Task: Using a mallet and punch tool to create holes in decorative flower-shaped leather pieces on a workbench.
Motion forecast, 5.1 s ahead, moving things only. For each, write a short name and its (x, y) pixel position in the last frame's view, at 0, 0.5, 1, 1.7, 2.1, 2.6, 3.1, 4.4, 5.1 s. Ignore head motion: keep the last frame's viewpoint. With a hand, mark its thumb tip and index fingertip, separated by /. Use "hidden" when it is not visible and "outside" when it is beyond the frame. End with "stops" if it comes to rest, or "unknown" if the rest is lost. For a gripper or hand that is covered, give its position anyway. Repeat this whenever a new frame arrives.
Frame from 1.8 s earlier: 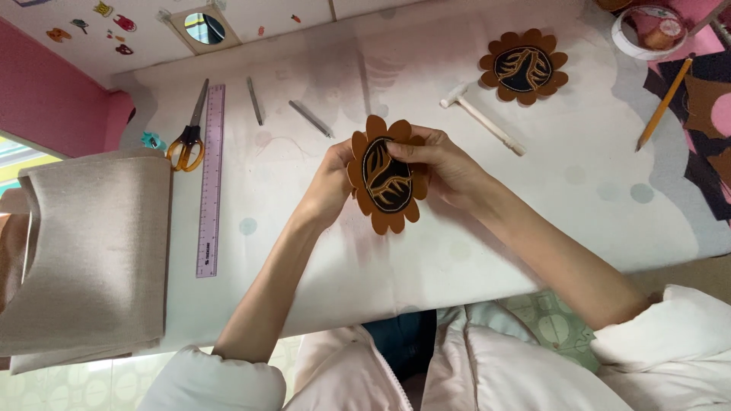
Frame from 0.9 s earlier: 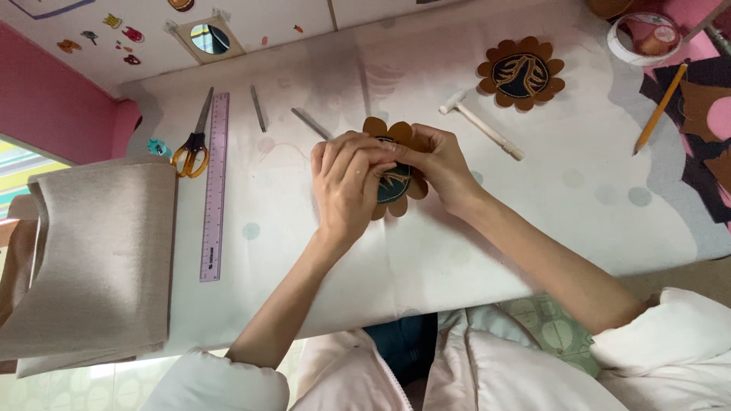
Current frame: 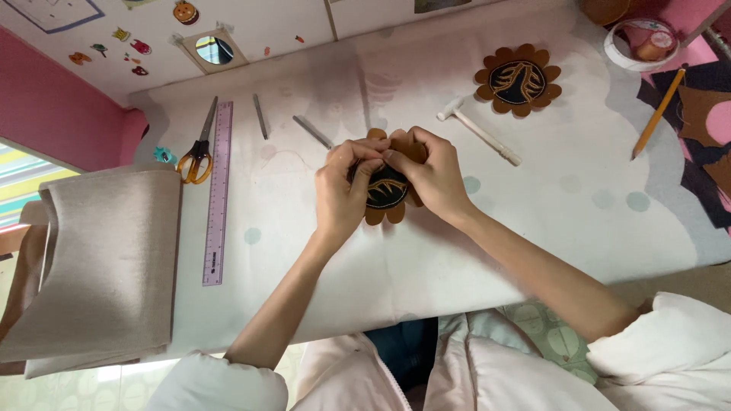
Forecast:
brown flower-shaped leather piece with black center: (387, 180) (416, 129) (520, 60) (414, 146) (391, 172) (386, 173) (396, 147) (387, 146) (377, 159)
sewing needle with thread: hidden (258, 105) hidden hidden hidden hidden (382, 162) (383, 152) (379, 147)
left hand: (381, 157)/(381, 159) (262, 117)/(268, 124) (179, 147)/(168, 134) (378, 162)/(386, 147) (381, 164)/(373, 173) (369, 162)/(364, 173) (391, 168)/(382, 156) (365, 152)/(380, 156) (372, 156)/(373, 159)
right hand: (380, 157)/(399, 170) (425, 111)/(438, 115) (542, 35)/(560, 42) (397, 116)/(383, 114) (386, 144)/(388, 154) (381, 145)/(388, 160) (399, 123)/(416, 144) (406, 138)/(407, 134) (393, 153)/(390, 143)

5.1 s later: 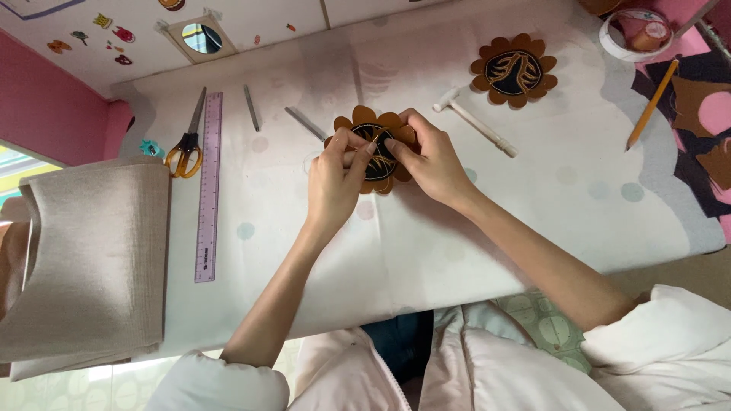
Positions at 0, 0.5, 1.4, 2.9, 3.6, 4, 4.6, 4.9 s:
brown flower-shaped leather piece with black center: (373, 151) (370, 158) (406, 96) (485, 100) (381, 161) (393, 152) (401, 148) (403, 148)
sewing needle with thread: (376, 138) hidden hidden hidden hidden (334, 134) (289, 130) (287, 130)
left hand: (368, 148)/(369, 150) (367, 153)/(366, 154) (365, 139)/(422, 165) (142, 156)/(144, 158) (367, 150)/(368, 157) (326, 130)/(332, 125) (289, 129)/(294, 129) (282, 133)/(288, 129)
right hand: (389, 145)/(387, 134) (386, 160)/(379, 144) (434, 95)/(433, 89) (469, 84)/(456, 68) (386, 135)/(383, 134) (391, 120)/(395, 130) (401, 112)/(408, 121) (402, 109)/(408, 121)

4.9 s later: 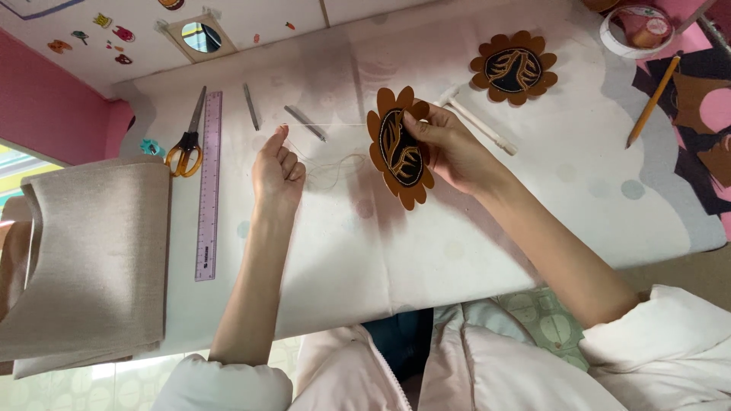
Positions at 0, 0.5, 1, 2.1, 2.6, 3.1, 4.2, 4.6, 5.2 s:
brown flower-shaped leather piece with black center: (401, 147) (440, 124) (432, 136) (394, 154) (391, 160) (386, 158) (391, 174) (401, 147) (497, 64)
sewing needle with thread: (286, 130) (329, 137) (386, 145) hidden hidden hidden hidden (316, 122) hidden
left hand: (281, 132)/(287, 129) (328, 127)/(331, 112) (384, 153)/(387, 148) (372, 154)/(380, 146) (368, 155)/(377, 158) (356, 154)/(363, 156) (384, 154)/(387, 157) (320, 125)/(330, 128) (220, 117)/(204, 99)
right hand: (400, 108)/(406, 120) (412, 114)/(396, 130) (405, 128)/(388, 141) (391, 130)/(394, 136) (379, 145)/(393, 149) (378, 155)/(387, 132) (381, 162)/(382, 141) (401, 144)/(408, 117) (506, 55)/(527, 39)

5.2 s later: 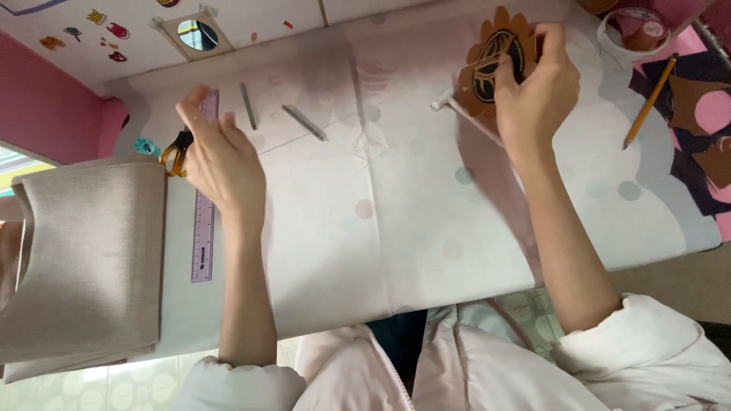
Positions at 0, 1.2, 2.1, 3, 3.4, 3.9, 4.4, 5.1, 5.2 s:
brown flower-shaped leather piece with black center: (498, 64) (385, 165) (386, 154) (403, 123) (445, 84) (437, 92) (442, 82) (386, 110) (382, 113)
left hand: (218, 115)/(203, 96) (363, 151)/(365, 153) (372, 152)/(375, 145) (255, 121)/(257, 92) (71, 145)/(63, 119) (14, 168)/(5, 143) unknown
right hand: (507, 55)/(528, 39) (381, 156)/(388, 163) (386, 148)/(380, 134) (420, 129)/(428, 121) (466, 97)/(461, 85) (462, 94)/(459, 87) (463, 97)/(464, 84) (409, 122)/(412, 108) (404, 125)/(408, 111)

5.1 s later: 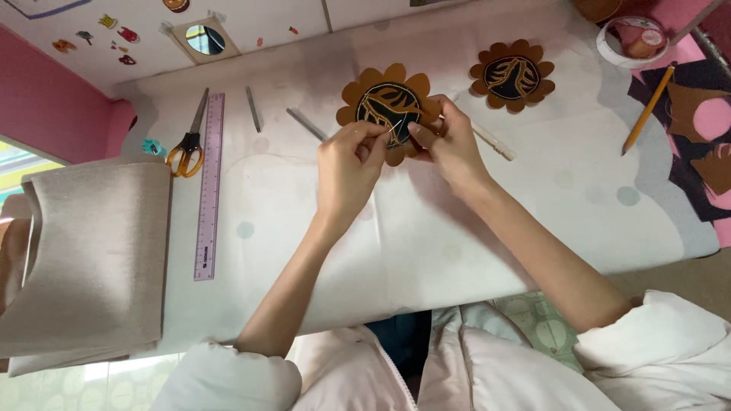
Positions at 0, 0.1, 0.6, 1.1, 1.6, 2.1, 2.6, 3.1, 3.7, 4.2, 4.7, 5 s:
brown flower-shaped leather piece with black center: (387, 112) (383, 115) (375, 120) (370, 123) (365, 126) (390, 133) (381, 157) (385, 152) (417, 136) (395, 155) (399, 153) (403, 149)
sewing needle with thread: (395, 126) (393, 125) (391, 128) (389, 123) (393, 111) (398, 96) (380, 134) (190, 90) hidden hidden (296, 105) (246, 113)
left hand: (385, 137)/(388, 134) (381, 138)/(385, 135) (380, 138)/(386, 135) (378, 140)/(385, 136) (381, 143)/(381, 150) (322, 102)/(331, 104) (376, 131)/(378, 128) (202, 98)/(200, 96) (220, 100)/(219, 105) (381, 134)/(387, 134) (295, 107)/(301, 104) (263, 107)/(268, 102)
right hand: (410, 124)/(413, 110) (405, 126)/(409, 113) (397, 133)/(402, 113) (396, 136)/(393, 122) (398, 137)/(393, 123) (409, 113)/(403, 106) (387, 141)/(383, 140) (394, 130)/(396, 124) (420, 111)/(423, 98) (392, 127)/(400, 123) (396, 120)/(405, 121) (401, 116)/(406, 120)

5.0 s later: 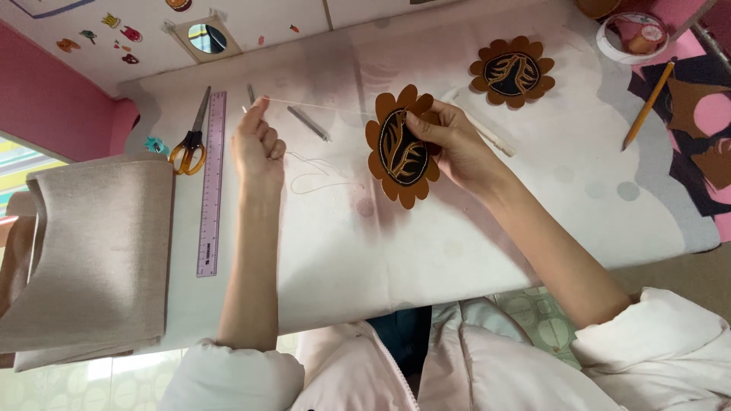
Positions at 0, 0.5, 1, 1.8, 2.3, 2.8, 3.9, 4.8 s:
brown flower-shaped leather piece with black center: (402, 146) (407, 145) (438, 136) (448, 132) (426, 140) (414, 143) (409, 152) (397, 159)
sewing needle with thread: (247, 111) (242, 105) (294, 114) (406, 132) (402, 133) hidden hidden hidden
left hand: (264, 105)/(269, 101) (244, 107)/(250, 104) (300, 103)/(309, 85) (395, 141)/(407, 130) (391, 139)/(404, 132) (384, 140)/(397, 127) (378, 146)/(390, 139) (387, 137)/(388, 127)
right hand: (400, 113)/(405, 116) (403, 114)/(407, 120) (424, 123)/(401, 120) (455, 110)/(401, 116) (413, 125)/(404, 128) (404, 125)/(399, 120) (400, 134)/(399, 127) (398, 149)/(399, 127)

